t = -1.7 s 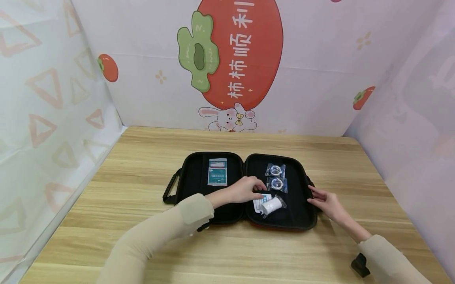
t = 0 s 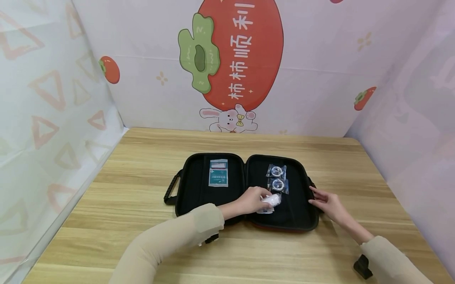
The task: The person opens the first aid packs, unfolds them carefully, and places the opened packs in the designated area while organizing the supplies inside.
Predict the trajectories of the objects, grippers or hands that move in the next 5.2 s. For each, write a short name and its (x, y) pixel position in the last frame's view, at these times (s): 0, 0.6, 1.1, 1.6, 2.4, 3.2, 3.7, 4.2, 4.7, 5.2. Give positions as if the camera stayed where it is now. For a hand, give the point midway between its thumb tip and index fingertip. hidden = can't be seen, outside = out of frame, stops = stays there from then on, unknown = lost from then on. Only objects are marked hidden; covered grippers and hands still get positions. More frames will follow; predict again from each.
wrapped white gauze roll: (272, 200) (262, 194) (244, 188) (224, 185) (193, 187) (195, 195) (197, 197) (206, 198) (212, 199) (215, 200)
left hand: (273, 203) (261, 194) (242, 187) (221, 184) (191, 185) (193, 191) (195, 193) (199, 196) (202, 198) (207, 200)

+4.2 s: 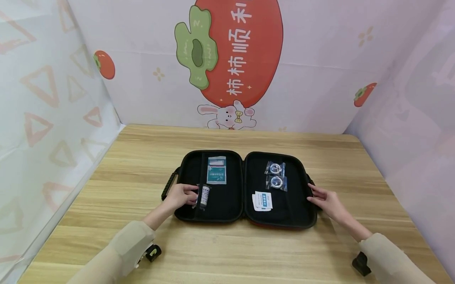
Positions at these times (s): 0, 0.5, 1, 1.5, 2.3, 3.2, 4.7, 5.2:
wrapped white gauze roll: (203, 196) (210, 197) (213, 198) stops
left hand: (196, 194) (200, 196) (204, 198) (205, 197) (187, 187) (175, 178) (177, 181) (177, 182)
right hand: (310, 191) (310, 191) (310, 191) (310, 192) (308, 178) (282, 165) (274, 169) (277, 166)

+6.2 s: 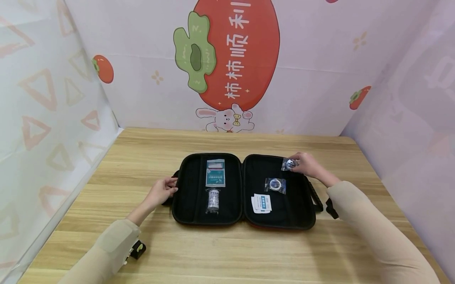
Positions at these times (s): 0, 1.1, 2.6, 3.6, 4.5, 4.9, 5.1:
tape roll in blue wrapper: (290, 164) (289, 169) (283, 171) (276, 170) (268, 168) stops
right hand: (291, 164) (290, 170) (286, 169) stops

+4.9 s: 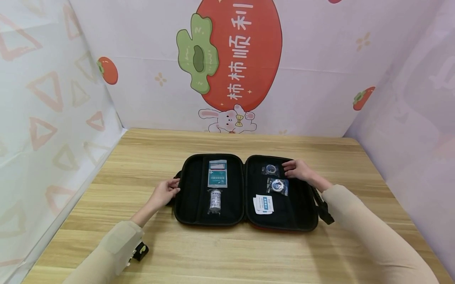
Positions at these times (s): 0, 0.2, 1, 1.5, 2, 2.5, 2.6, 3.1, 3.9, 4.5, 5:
tape roll in blue wrapper: (277, 185) (277, 185) (277, 185) (277, 186) (276, 185) (280, 184) (282, 183) (291, 181) (297, 182) (293, 184) (286, 185)
right hand: (285, 169) (286, 170) (280, 181) (279, 186) (279, 187) (282, 185) (284, 185) (293, 182) (300, 182) (295, 185) (288, 184)

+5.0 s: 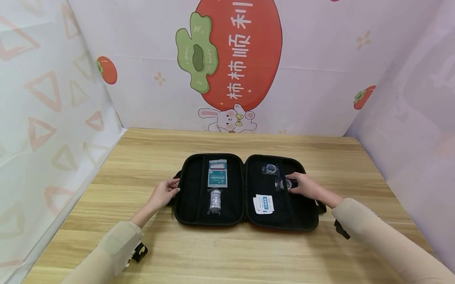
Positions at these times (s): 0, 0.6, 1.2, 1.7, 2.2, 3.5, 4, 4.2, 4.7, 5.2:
tape roll in blue wrapper: (286, 185) (284, 184) (279, 183) (274, 182) stops
right hand: (288, 184) (291, 186) (287, 184) (284, 183) (281, 182) (280, 190) (271, 200) (268, 202) (266, 204) (266, 206)

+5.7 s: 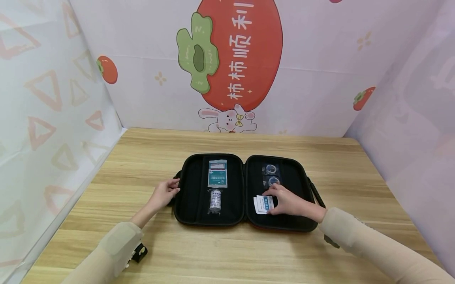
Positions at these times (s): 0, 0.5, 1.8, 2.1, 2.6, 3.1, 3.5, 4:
white and teal wipe packet: (265, 204) (270, 200) (299, 196) (298, 197) (293, 199) (288, 198) stops
right hand: (266, 206) (270, 202) (301, 198) (300, 199) (295, 201) stops

